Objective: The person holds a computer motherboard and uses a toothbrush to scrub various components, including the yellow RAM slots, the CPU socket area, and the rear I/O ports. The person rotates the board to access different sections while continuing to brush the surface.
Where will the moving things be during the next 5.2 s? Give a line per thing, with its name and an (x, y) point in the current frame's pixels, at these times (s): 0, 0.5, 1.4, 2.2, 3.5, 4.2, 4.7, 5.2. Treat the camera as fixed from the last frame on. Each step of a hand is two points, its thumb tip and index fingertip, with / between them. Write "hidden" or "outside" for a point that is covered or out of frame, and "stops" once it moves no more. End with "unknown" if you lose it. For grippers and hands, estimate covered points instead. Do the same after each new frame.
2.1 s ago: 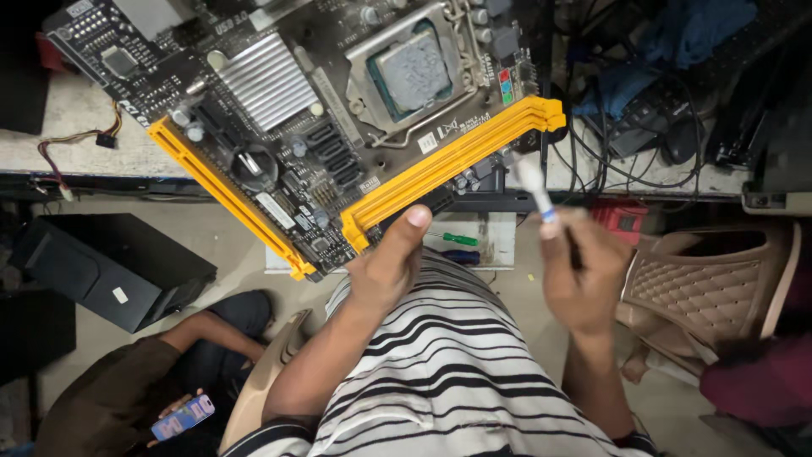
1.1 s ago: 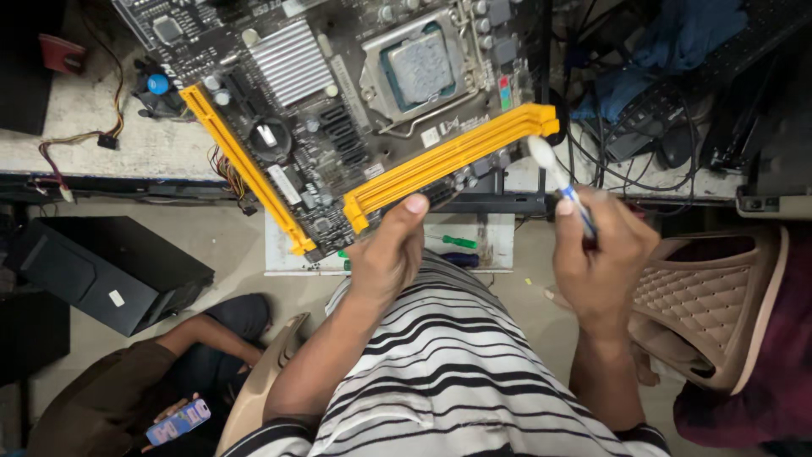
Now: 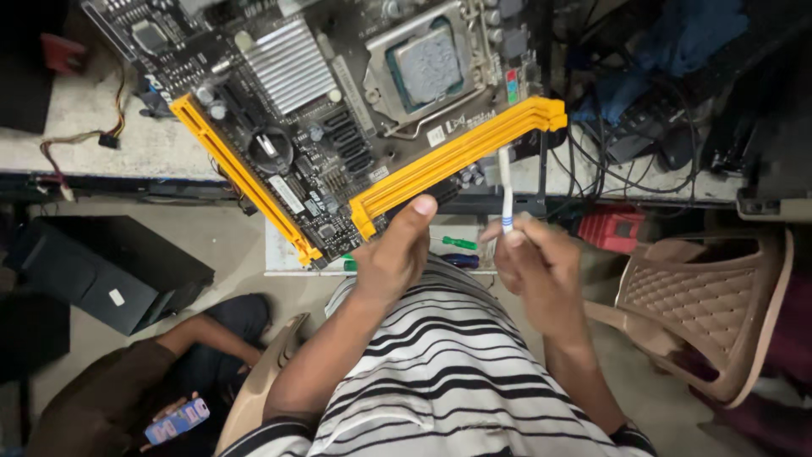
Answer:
motherboard with yellow slots: (340, 108) (333, 103) (338, 102) (324, 109) (315, 134) (307, 137) (308, 118) (310, 110)
white and blue toothbrush: (507, 222) (491, 236) (490, 238) (487, 247) (487, 241) (488, 228) (509, 205) (523, 222)
left hand: (420, 201)/(407, 170) (421, 200)/(418, 182) (421, 205)/(414, 181) (419, 222)/(414, 192) (447, 211)/(449, 177) (438, 213)/(438, 174) (415, 209)/(416, 186) (406, 209)/(401, 188)
right hand: (512, 231)/(486, 238) (494, 248)/(490, 240) (489, 246)/(481, 234) (476, 260)/(473, 267) (481, 254)/(467, 269) (484, 235)/(480, 248) (506, 214)/(501, 214) (533, 224)/(498, 248)

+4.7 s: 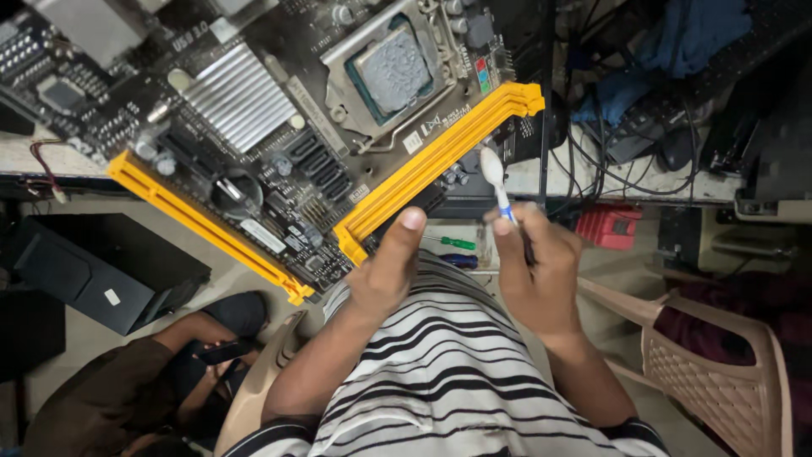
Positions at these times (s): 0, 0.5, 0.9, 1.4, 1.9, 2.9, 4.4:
motherboard with yellow slots: (302, 123) (304, 115) (315, 115) (317, 110) (322, 113) (325, 105) (461, 118)
white and blue toothbrush: (506, 212) (520, 230) (519, 236) (519, 217) (506, 211) (528, 204) (630, 150)
left hand: (411, 216)/(412, 192) (401, 215)/(397, 194) (410, 212)/(412, 206) (404, 213)/(394, 197) (407, 213)/(401, 193) (404, 210)/(392, 197) (374, 199)/(399, 175)
right hand: (503, 221)/(498, 221) (530, 233)/(494, 256) (518, 234)/(514, 224) (511, 225)/(509, 220) (504, 221)/(500, 212) (525, 216)/(518, 217) (687, 177)/(583, 177)

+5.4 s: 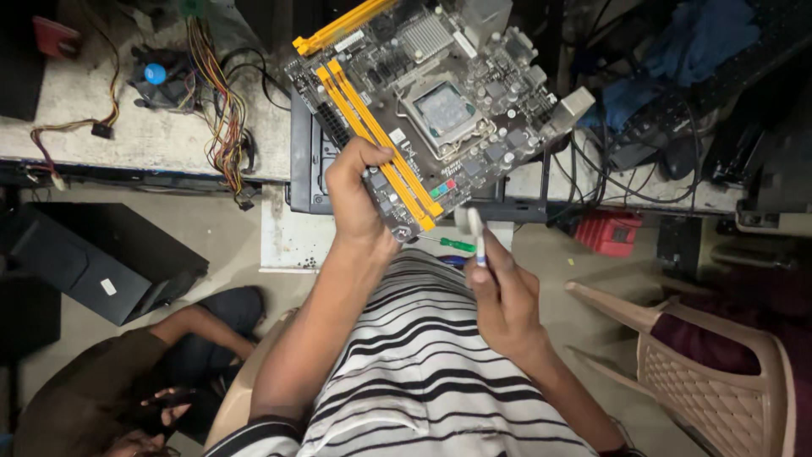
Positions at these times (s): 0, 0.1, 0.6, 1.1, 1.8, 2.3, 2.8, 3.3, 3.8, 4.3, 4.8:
motherboard with yellow slots: (431, 95) (433, 94) (435, 91) (434, 86) (335, 60) (340, 62) (331, 62) (334, 64) (315, 56) (312, 46) (395, 68)
white and blue toothbrush: (481, 258) (482, 259) (492, 244) (484, 245) (501, 232) (527, 237) (484, 227) (474, 256) (474, 262) (470, 262) (498, 238)
left hand: (382, 149)/(398, 135) (383, 146)/(397, 133) (383, 144)/(401, 123) (385, 146)/(403, 124) (391, 173)/(378, 177) (412, 182)/(410, 185) (398, 186)/(402, 196) (394, 192)/(399, 203) (388, 185)/(391, 197) (348, 172)/(348, 183) (351, 167)/(357, 150)
right hand: (480, 266)/(482, 228) (477, 269)/(487, 229) (486, 249)/(492, 221) (483, 252)/(491, 222) (505, 239)/(478, 238) (506, 240)/(494, 201) (497, 242)/(458, 264) (485, 262)/(450, 281) (485, 276)/(452, 294) (469, 271)/(444, 279) (497, 242)/(501, 231)

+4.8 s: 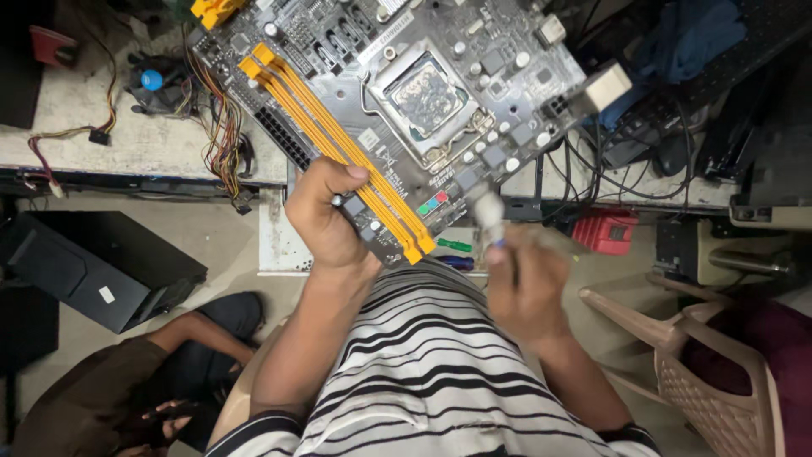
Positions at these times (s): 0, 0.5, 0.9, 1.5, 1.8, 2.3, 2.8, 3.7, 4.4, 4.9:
motherboard with yellow slots: (393, 74) (388, 75) (392, 74) (403, 82) (398, 83) (407, 87) (401, 95) (398, 91) (409, 98) (415, 100)
white and blue toothbrush: (497, 241) (496, 249) (511, 237) (535, 238) (536, 238) (549, 228) (527, 254) (520, 267) (495, 265) (508, 236)
left hand: (350, 172)/(356, 155) (367, 185)/(361, 193) (360, 185)/(340, 150) (354, 180)/(346, 140) (353, 187)/(342, 148) (362, 192)/(347, 135) (350, 206)/(333, 138) (352, 198)/(338, 153) (362, 205)/(338, 151) (375, 213)/(342, 152)
right hand: (496, 245)/(501, 234) (506, 251)/(503, 235) (512, 243)/(511, 232) (539, 240)/(543, 218) (539, 243)/(537, 230) (543, 232)/(551, 229) (525, 267)/(514, 271) (516, 274)/(507, 277) (492, 274)/(480, 288) (503, 238)/(511, 249)

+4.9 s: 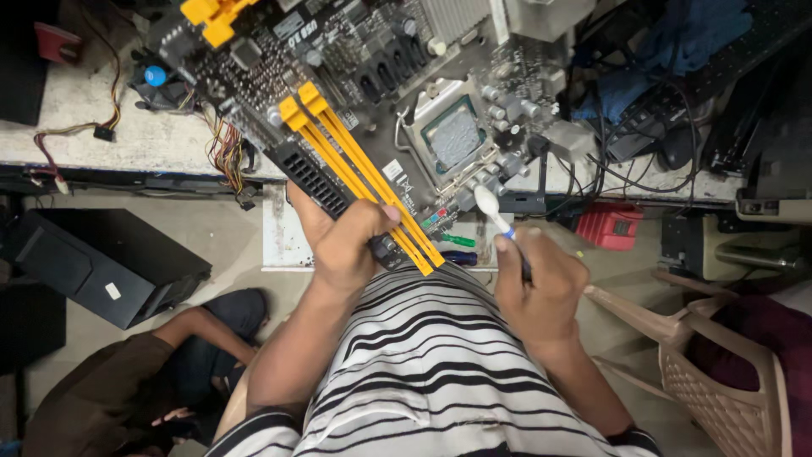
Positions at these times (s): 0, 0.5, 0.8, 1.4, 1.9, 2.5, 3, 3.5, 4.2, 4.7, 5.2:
motherboard with yellow slots: (412, 99) (405, 97) (402, 100) (377, 101) (388, 103) (392, 108) (386, 104) (375, 100) (361, 99) (394, 112) (366, 102)
white and blue toothbrush: (509, 234) (507, 233) (504, 256) (550, 240) (529, 256) (527, 243) (516, 237) (519, 236) (541, 240) (536, 228) (538, 229)
left hand: (374, 213)/(340, 152) (370, 214)/(340, 154) (355, 207)/(325, 154) (331, 207)/(310, 155) (345, 206)/(325, 161) (344, 212)/(309, 140) (341, 216)/(308, 148) (329, 201)/(293, 139) (316, 207)/(279, 137) (341, 214)/(311, 149) (319, 200)/(281, 141)
right hand: (503, 235)/(512, 246) (503, 241)/(511, 245) (500, 266)/(492, 276) (543, 241)/(535, 237) (521, 254)/(525, 255) (520, 246)/(526, 249) (514, 247)/(524, 247) (515, 244)/(517, 242) (539, 241)/(539, 237) (534, 234)/(536, 228) (533, 236)/(537, 238)

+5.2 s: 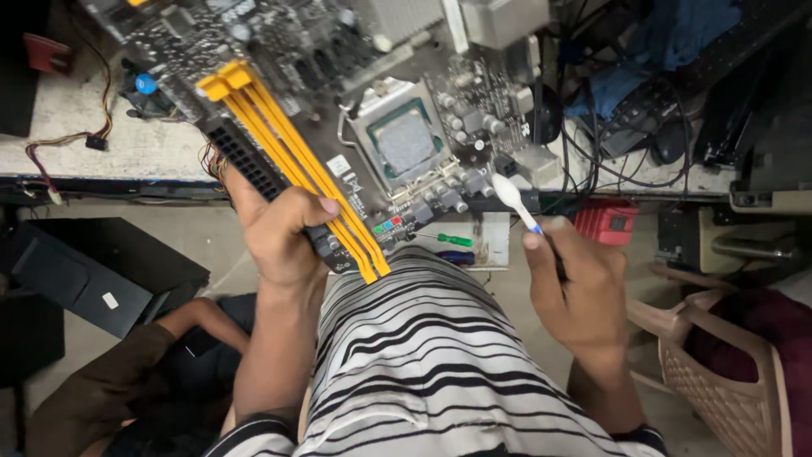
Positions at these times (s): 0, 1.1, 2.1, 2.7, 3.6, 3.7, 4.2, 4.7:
motherboard with yellow slots: (362, 102) (342, 89) (373, 102) (382, 107) (461, 204) (460, 199) (476, 129) (426, 95)
white and blue toothbrush: (535, 228) (542, 231) (579, 221) (532, 244) (559, 199) (556, 195) (550, 221) (520, 263)
left hand: (315, 200)/(276, 141) (303, 205)/(269, 170) (302, 181)/(305, 169) (328, 191)/(319, 191) (387, 200)/(406, 177) (382, 177)/(405, 163) (432, 211)/(424, 160) (384, 197)/(361, 144)
right hand: (531, 235)/(534, 237) (538, 237)/(534, 224) (573, 224)/(561, 214) (528, 247)/(525, 239) (604, 211)/(547, 202) (597, 199)/(554, 198) (617, 195)/(549, 182) (511, 267)/(489, 233)

